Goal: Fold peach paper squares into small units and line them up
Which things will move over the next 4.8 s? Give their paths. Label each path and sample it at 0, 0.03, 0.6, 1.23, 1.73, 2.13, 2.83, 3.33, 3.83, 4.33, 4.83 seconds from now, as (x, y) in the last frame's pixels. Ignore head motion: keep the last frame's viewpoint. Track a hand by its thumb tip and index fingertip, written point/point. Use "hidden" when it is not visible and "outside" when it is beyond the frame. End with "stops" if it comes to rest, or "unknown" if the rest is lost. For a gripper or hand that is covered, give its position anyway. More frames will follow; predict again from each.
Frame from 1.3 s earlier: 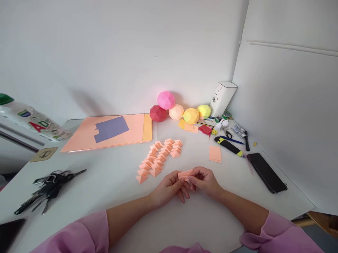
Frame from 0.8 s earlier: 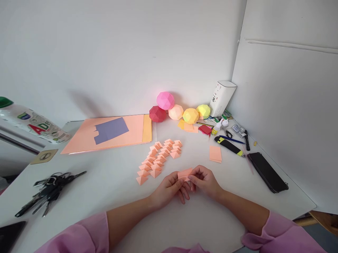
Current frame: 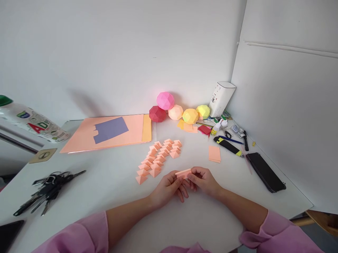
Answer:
peach paper square: (183, 174) (183, 174) (183, 176) (182, 177) (186, 179) (188, 175) (186, 173) (189, 178) (187, 180) (187, 182) (186, 179)
left hand: (185, 176)/(187, 182) (185, 176)/(187, 182) (187, 178)/(184, 183) (187, 182)/(184, 186) (189, 182)/(185, 187) (186, 177)/(180, 179) (185, 176)/(177, 175) (187, 179)/(188, 183) (189, 182)/(182, 185) (184, 181)/(187, 177) (184, 182)/(188, 172)
right hand: (188, 174)/(191, 180) (188, 174)/(191, 180) (188, 177)/(191, 182) (191, 181)/(193, 181) (187, 184)/(187, 186) (189, 179)/(190, 181) (194, 180)/(190, 174) (191, 178)/(189, 181) (188, 180)/(188, 179) (188, 179)/(193, 184) (189, 179)/(191, 183)

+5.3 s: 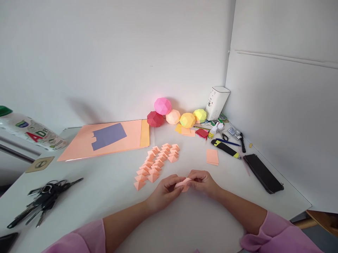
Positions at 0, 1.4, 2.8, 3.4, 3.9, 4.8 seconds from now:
left hand: (184, 186)/(189, 182) (184, 186)/(182, 198) (181, 185)/(182, 194) (182, 186)/(183, 192) (182, 186)/(185, 186) (182, 184)/(183, 187)

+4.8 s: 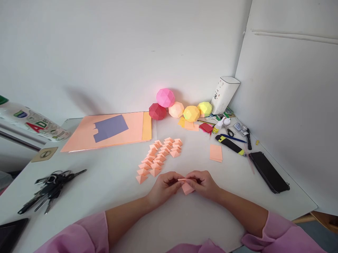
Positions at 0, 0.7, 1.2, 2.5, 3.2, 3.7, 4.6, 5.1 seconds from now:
left hand: (184, 181)/(185, 183) (183, 181)/(184, 176) (183, 182)/(183, 177) (184, 181)/(181, 185) (183, 178)/(179, 182) (186, 181)/(182, 186) (185, 182)/(181, 186) (183, 185)/(179, 186)
right hand: (187, 181)/(185, 183) (187, 182)/(181, 178) (187, 183)/(181, 185) (188, 183)/(183, 185) (187, 183)/(183, 182) (187, 184)/(187, 186) (188, 184)/(188, 184) (194, 185)/(193, 187)

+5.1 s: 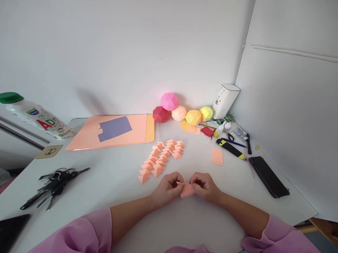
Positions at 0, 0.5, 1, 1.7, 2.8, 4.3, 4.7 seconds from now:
peach paper square: (187, 190) (186, 188) (192, 187) (189, 183) stops
left hand: (184, 187)/(181, 187) (185, 185)/(183, 186) (184, 182)/(181, 184) (188, 179)/(184, 175) (186, 182)/(187, 176) (186, 185)/(190, 173) (185, 184)/(191, 173)
right hand: (195, 186)/(194, 189) (190, 187)/(190, 190) (198, 183)/(201, 186) (192, 178)/(192, 178) (191, 184)/(188, 171) (190, 184)/(189, 186) (191, 182)/(191, 188)

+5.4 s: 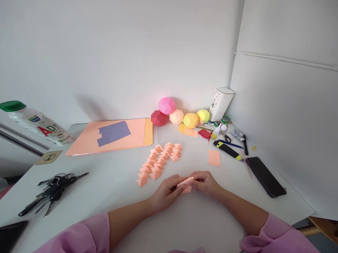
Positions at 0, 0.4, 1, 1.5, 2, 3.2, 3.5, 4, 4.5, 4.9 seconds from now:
peach paper square: (186, 184) (186, 185) (186, 186) (185, 187) (185, 187) (184, 186) (184, 186) (184, 188) stops
left hand: (185, 185)/(190, 187) (185, 184)/(190, 188) (185, 186)/(181, 198) (185, 188)/(180, 199) (183, 189)/(178, 198) (186, 188)/(188, 185) (185, 183)/(187, 184) (184, 182)/(185, 184) (185, 183)/(181, 188) (183, 181)/(177, 190)
right hand: (189, 182)/(187, 185) (189, 181)/(190, 177) (189, 180)/(190, 181) (189, 181)/(191, 183) (190, 182)/(192, 183) (189, 183)/(186, 185) (189, 183)/(185, 181) (189, 185)/(183, 185) stops

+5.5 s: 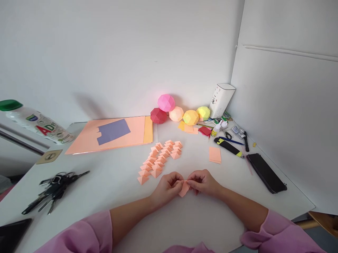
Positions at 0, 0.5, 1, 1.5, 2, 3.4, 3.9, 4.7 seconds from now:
peach paper square: (184, 188) (184, 188) (183, 185) (184, 185) (185, 188) (186, 184) (185, 179) (184, 184)
left hand: (184, 182)/(181, 185) (182, 181)/(179, 183) (182, 178)/(179, 182) (183, 178)/(180, 183) (187, 185)/(183, 187) (181, 174)/(178, 180) (183, 177)/(184, 178) (184, 178)/(184, 182)
right hand: (187, 182)/(188, 186) (189, 182)/(191, 186) (189, 181)/(191, 183) (190, 178)/(188, 183) (189, 184)/(189, 187) (193, 179)/(196, 180) (192, 173)/(192, 174) (190, 178)/(187, 174)

